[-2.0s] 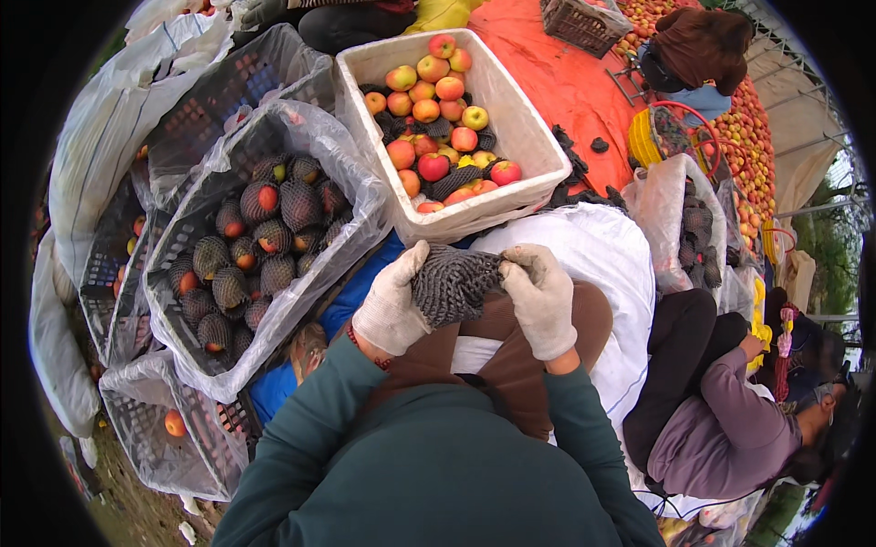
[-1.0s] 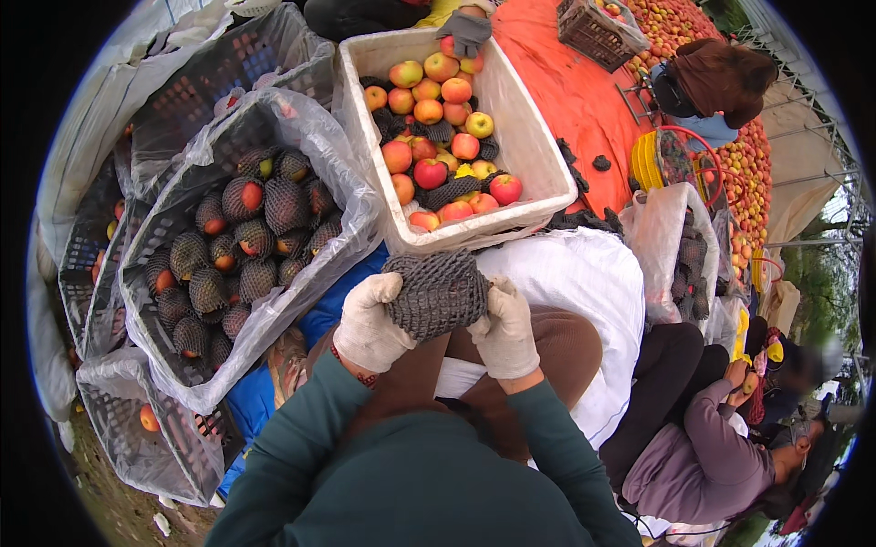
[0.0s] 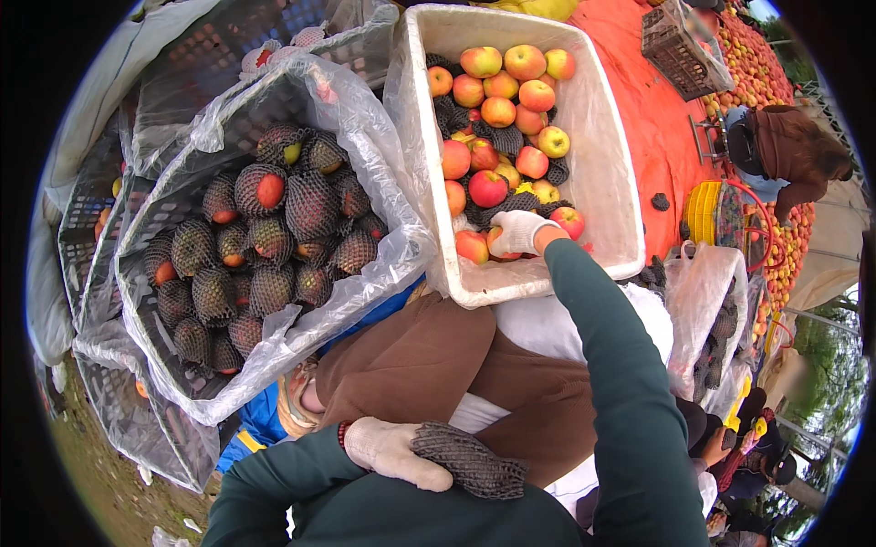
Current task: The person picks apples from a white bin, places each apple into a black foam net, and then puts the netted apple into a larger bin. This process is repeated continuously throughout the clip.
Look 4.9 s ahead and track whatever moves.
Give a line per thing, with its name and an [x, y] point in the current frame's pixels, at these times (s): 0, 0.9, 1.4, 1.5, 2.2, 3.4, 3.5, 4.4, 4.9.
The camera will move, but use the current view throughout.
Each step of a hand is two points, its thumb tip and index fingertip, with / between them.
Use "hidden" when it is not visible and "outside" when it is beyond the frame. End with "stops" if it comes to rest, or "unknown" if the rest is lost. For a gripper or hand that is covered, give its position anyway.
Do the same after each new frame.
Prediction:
black foam net: [468, 461] [526, 407] [467, 431] [423, 378] [367, 219] stops
red apple: [504, 242] [539, 465] [435, 436] [415, 391] [368, 220] stops
yellow-red apple: [469, 246] [469, 246] [469, 246] [469, 246] [469, 246] [653, 376] [617, 397] [602, 485] outside
black foam net: [506, 206] [506, 206] [506, 206] [506, 206] [506, 206] [506, 206] [538, 207] [513, 394] [490, 414]
left hand: [438, 494]/[482, 478] [492, 526]/[537, 462] [438, 464]/[440, 386] [419, 399]/[405, 324] [366, 250]/[353, 200] [534, 231]/[544, 206] [546, 216]/[546, 195] [533, 415]/[559, 380] [503, 434]/[500, 425]
right hand: [498, 245]/[498, 231] [462, 435]/[474, 403] [505, 476]/[521, 474] [439, 464]/[448, 466] [585, 242]/[581, 239] [675, 367]/[659, 337] [640, 384]/[620, 364] [623, 465]/[582, 408] [562, 525]/[527, 471]

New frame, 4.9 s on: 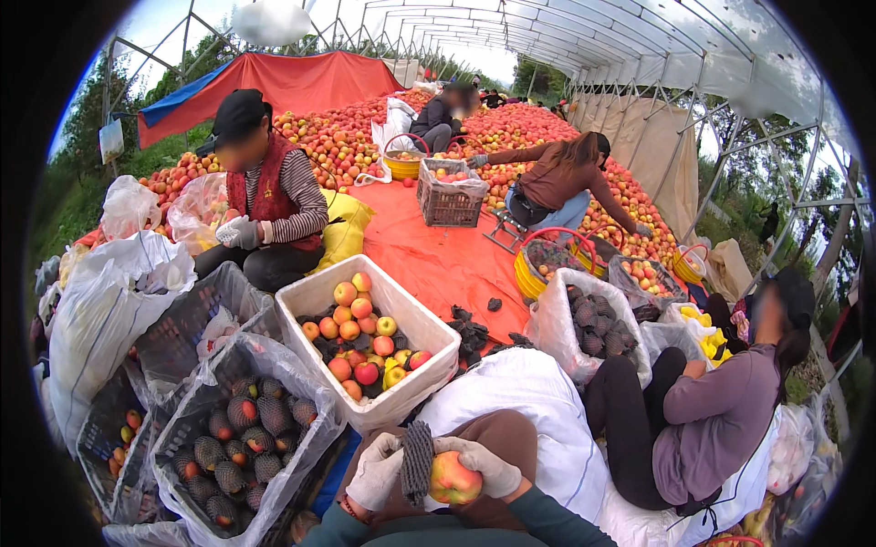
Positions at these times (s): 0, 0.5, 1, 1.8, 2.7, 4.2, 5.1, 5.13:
yellow-red apple: [454, 477] [469, 488] [477, 479] [478, 491] [481, 423] [384, 452] [271, 470] [271, 470]
black foam net: [416, 461] [425, 466] [417, 463] [438, 507] [394, 431] [408, 436] [271, 470] [271, 470]
left hand: [407, 447]/[406, 447] [415, 464]/[419, 467] [392, 463]/[411, 440] [402, 501]/[443, 491] [401, 442]/[412, 406] [350, 451]/[337, 423] [290, 427]/[276, 407] [303, 430]/[289, 407]
right hand: [464, 457]/[427, 451] [489, 463]/[447, 467] [502, 448]/[465, 453] [484, 460]/[451, 471] [517, 401]/[487, 391] [383, 429]/[377, 415] [513, 337]/[513, 333] [509, 339]/[508, 335]

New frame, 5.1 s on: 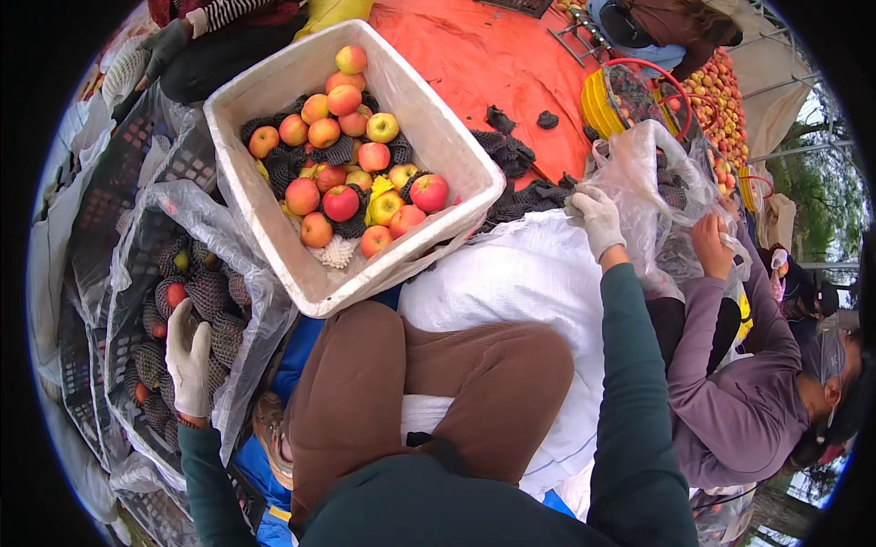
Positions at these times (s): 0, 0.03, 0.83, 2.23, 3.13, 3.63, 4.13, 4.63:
black foam net: hidden hidden [552, 185] [391, 455] [444, 452] [445, 477] [447, 476] [310, 359]
left hand: [219, 331]/[201, 298] [236, 336]/[215, 299] [301, 334]/[271, 289] [409, 445]/[414, 425] [398, 456]/[406, 442] [403, 520]/[433, 482] [394, 535]/[455, 483] [260, 388]/[313, 328]
right hand: [576, 197]/[575, 187] [567, 195]/[566, 185] [546, 188]/[548, 177] [418, 444]/[393, 409] [466, 419]/[455, 421] [448, 409]/[440, 424] [425, 417]/[407, 417] [408, 192]/[409, 181]

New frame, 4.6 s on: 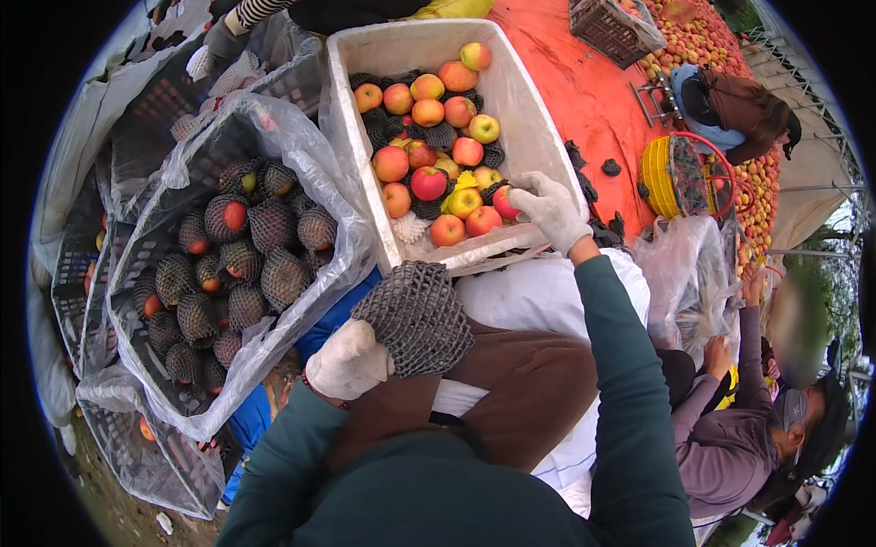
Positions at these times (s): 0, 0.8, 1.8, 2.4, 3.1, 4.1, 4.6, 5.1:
black foam net: [415, 319] [349, 243] [444, 372] [388, 320] [255, 173] [266, 167] stops
red apple: [483, 222] [470, 176] [436, 440] [383, 323] [254, 173] [266, 167] stops
black foam net: hidden hidden hidden hidden [622, 231] [598, 257] [502, 414] [466, 393]
left hand: [361, 334]/[413, 291] [392, 293]/[361, 219] [400, 499]/[446, 419] [383, 352]/[354, 269] [267, 166]/[248, 141] [463, 257]/[481, 214] [510, 404]/[529, 360] [464, 385]/[464, 363]
right hand: [515, 199]/[513, 189] [502, 162]/[462, 161] [510, 411]/[521, 412] [406, 415]/[419, 413] [623, 234]/[621, 233] [645, 259]/[636, 234] [532, 366]/[535, 345] [502, 364]/[489, 346]

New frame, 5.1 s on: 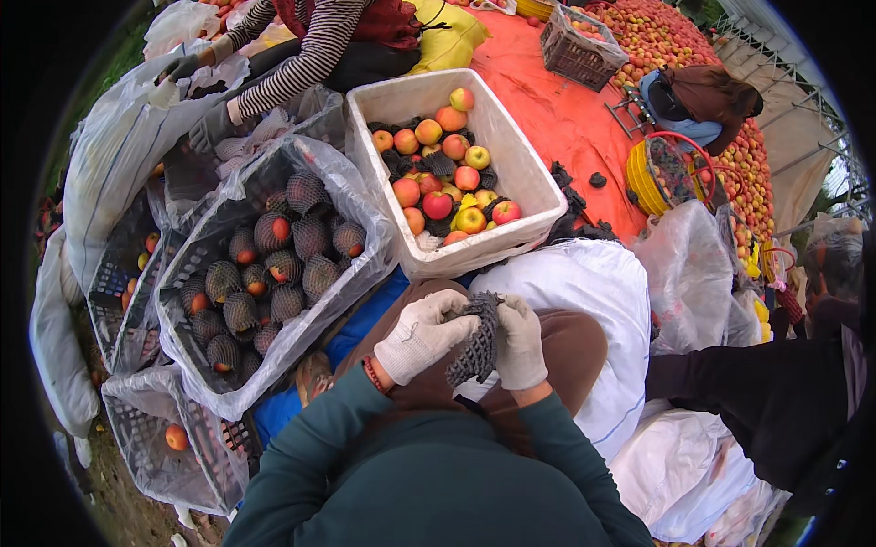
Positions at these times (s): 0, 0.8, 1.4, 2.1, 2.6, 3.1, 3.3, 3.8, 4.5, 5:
black foam net: [475, 339] [481, 319] [377, 232] [403, 256] [429, 212] [487, 266] [503, 284] [465, 321] [413, 303] [413, 314]
orange-red apple: [405, 191] [405, 191] [405, 191] [403, 180] [462, 240] [464, 282] [464, 294] [466, 338] [416, 302] [414, 311]
left hand: [472, 329]/[470, 314] [449, 329]/[476, 315] [413, 256]/[402, 215] [435, 270]/[435, 237] [436, 254]/[443, 245] [457, 281]/[477, 274] [463, 292]/[481, 281] [392, 337]/[417, 320] [419, 320]/[416, 282] [400, 312]/[405, 279]
right hand: [501, 307]/[489, 296] [451, 318]/[444, 309] [480, 182]/[479, 178] [404, 180]/[405, 171] [465, 217]/[454, 210] [500, 304]/[482, 298] [492, 336]/[462, 329] [504, 340]/[511, 337] [475, 327]/[485, 301] [455, 316]/[455, 302]

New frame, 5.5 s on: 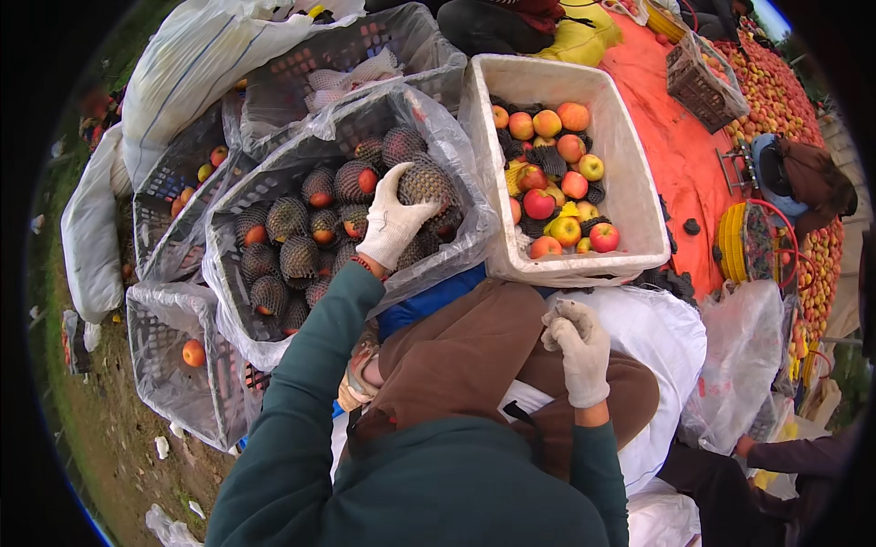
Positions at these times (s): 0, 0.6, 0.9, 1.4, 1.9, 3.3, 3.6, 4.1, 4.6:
black foam net: hidden hidden hidden hidden hidden [617, 394] [617, 390] [639, 391] [676, 412]
left hand: [434, 204]/[412, 166] [387, 318]/[382, 266] [367, 298]/[364, 284] [355, 292]/[348, 274] [358, 291]/[356, 280] [645, 383]/[677, 329] [622, 366]/[646, 332] [642, 359]/[651, 345] [660, 382]/[665, 371]
right hand: [559, 324]/[557, 305] [658, 424]/[654, 419] [599, 468]/[596, 470] [589, 438]/[590, 438] [659, 431]/[653, 426] [633, 355]/[638, 329] [640, 361]/[642, 341] [661, 348]/[653, 309] [700, 359]/[688, 345]

